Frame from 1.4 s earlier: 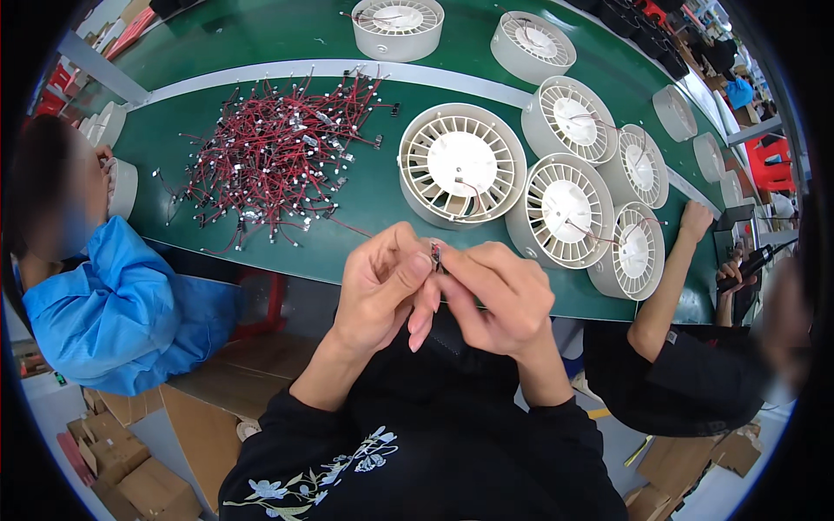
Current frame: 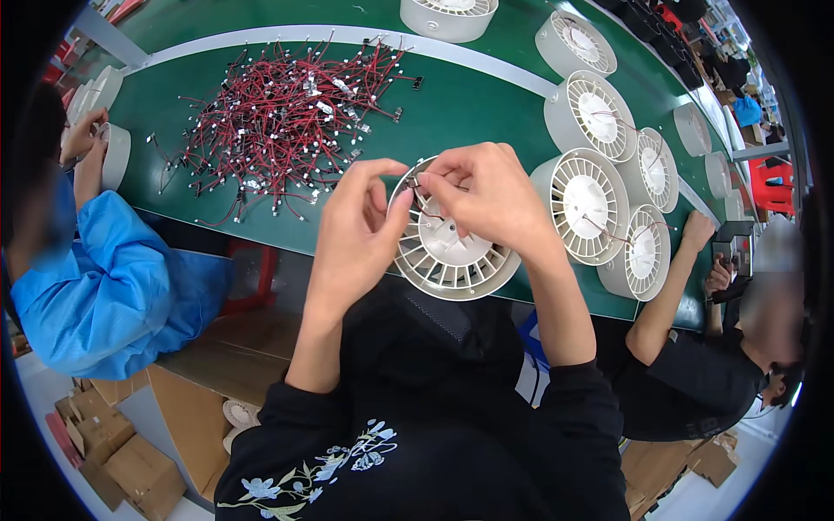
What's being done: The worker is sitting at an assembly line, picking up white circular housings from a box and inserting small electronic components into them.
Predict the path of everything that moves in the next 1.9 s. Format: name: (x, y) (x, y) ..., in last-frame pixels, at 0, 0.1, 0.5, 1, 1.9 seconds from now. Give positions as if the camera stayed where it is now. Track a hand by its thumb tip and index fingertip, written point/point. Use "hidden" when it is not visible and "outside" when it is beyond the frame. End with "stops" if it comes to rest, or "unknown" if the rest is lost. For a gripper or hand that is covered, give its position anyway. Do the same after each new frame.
right hand: (429, 186)/(432, 192) (428, 181)/(433, 188) (431, 183)/(433, 177) (446, 193)/(437, 181) (443, 193)/(439, 180)

